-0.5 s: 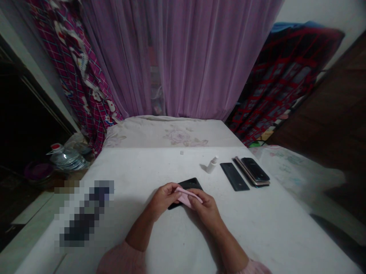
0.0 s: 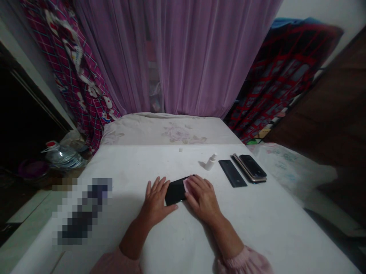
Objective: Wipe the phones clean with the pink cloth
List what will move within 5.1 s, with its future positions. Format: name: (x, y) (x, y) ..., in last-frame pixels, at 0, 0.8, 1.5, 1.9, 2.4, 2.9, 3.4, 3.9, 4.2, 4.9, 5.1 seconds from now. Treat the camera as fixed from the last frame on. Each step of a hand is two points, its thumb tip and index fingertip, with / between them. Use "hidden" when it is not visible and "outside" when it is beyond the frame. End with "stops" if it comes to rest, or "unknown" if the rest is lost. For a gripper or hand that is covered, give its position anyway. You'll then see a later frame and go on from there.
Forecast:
left hand: (176, 206)/(172, 183) (172, 203)/(170, 182) (172, 204)/(169, 183) (170, 201)/(168, 181) unknown
right hand: (186, 194)/(185, 182) (177, 194)/(175, 181) (172, 193)/(171, 180) (180, 190)/(182, 177) (188, 189)/(190, 177) (176, 196)/(175, 182) (184, 190)/(184, 177) (176, 190)/(175, 178) (180, 185)/(181, 174) (179, 187)/(181, 175) (174, 199)/(175, 185)

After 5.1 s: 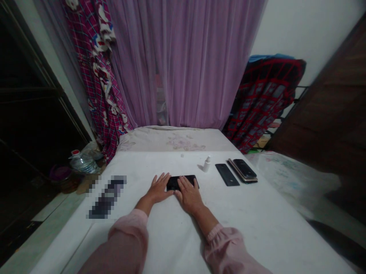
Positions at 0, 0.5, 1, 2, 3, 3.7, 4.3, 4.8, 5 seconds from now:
pink cloth: hidden hidden hidden hidden hidden hidden (196, 174) (171, 174) (176, 175)
right hand: (176, 190)/(176, 180) (187, 183)/(188, 175) (188, 189)/(189, 177) (185, 187)/(187, 176) (178, 189)/(180, 178) (182, 191)/(183, 179) (191, 182)/(193, 174) (169, 185)/(169, 176) (183, 183)/(182, 175)

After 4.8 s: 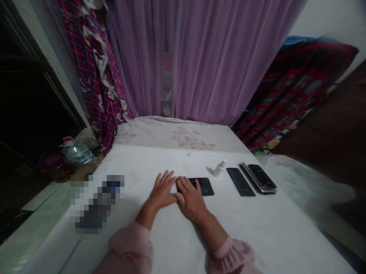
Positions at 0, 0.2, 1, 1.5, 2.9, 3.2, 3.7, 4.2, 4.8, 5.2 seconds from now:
pink cloth: (179, 179) (184, 181) (203, 189) (187, 190) hidden hidden hidden hidden (196, 187) (187, 187)
black smartphone: (194, 186) (194, 187) (194, 187) (196, 187) (196, 188) (197, 188) (194, 187) (191, 194) (189, 182) (182, 180)
left hand: (176, 196)/(178, 178) (180, 198)/(178, 179) (181, 198)/(179, 179) (181, 198)/(179, 179) (180, 198)/(179, 179) (181, 198)/(180, 179) (177, 192)/(178, 177) (182, 192)/(183, 178) (178, 178)/(178, 168) (177, 174)/(175, 165)
right hand: (177, 193)/(176, 181) (193, 190)/(191, 180) (201, 201)/(197, 188) (186, 209)/(182, 192) (187, 190)/(185, 178) (191, 212)/(186, 194) (197, 192)/(194, 180) (201, 212)/(196, 195) (196, 199)/(192, 185) (187, 200)/(182, 186)

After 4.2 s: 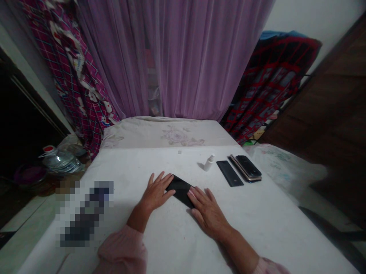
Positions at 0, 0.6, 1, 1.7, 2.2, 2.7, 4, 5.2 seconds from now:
pink cloth: hidden (187, 184) (177, 185) hidden hidden hidden hidden hidden
black smartphone: (182, 191) (180, 180) (173, 178) (171, 180) (175, 183) (174, 184) (176, 182) (177, 183)
left hand: (174, 190)/(174, 176) (169, 177)/(169, 167) (168, 173)/(165, 164) (164, 180)/(165, 171) (167, 186)/(170, 176) (168, 186)/(170, 176) stops
right hand: (192, 208)/(187, 192) (187, 195)/(183, 182) (178, 197)/(172, 185) (174, 200)/(169, 190) (181, 203)/(176, 192) (182, 207)/(176, 196) (178, 173)/(173, 168) (183, 175)/(179, 168)

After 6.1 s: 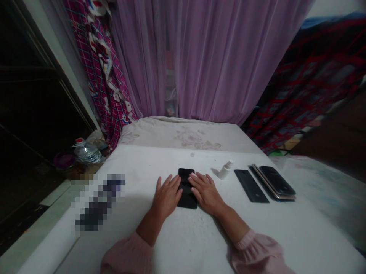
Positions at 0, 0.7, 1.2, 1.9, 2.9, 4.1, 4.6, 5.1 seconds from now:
pink cloth: (192, 178) (189, 182) (191, 180) hidden hidden (185, 169) (184, 172) (180, 165)
black smartphone: (187, 188) (187, 188) (187, 188) (187, 186) (187, 180) stops
right hand: (192, 188)/(187, 179) (192, 192)/(185, 183) (193, 189)/(187, 181) (188, 186)/(181, 183) (186, 170)/(181, 167) (186, 173)/(181, 169) (184, 176)/(180, 175) (183, 167)/(177, 166)

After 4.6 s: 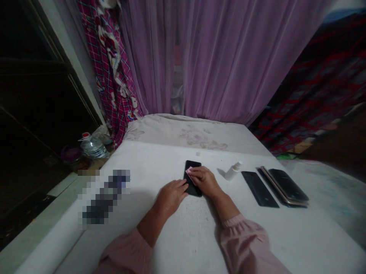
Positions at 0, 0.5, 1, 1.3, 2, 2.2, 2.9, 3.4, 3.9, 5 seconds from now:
pink cloth: (190, 170) (186, 163) (185, 164) (186, 166) (193, 170) (194, 177) (194, 162) (196, 177) (194, 163) (192, 159)
right hand: (189, 175)/(185, 174) (188, 165)/(183, 165) (188, 166)/(182, 165) (188, 168)/(183, 168) (195, 172)/(190, 171) (195, 179)/(190, 178) (196, 164)/(191, 163) (200, 180)/(193, 179) (196, 167)/(191, 164) (196, 163)/(189, 160)

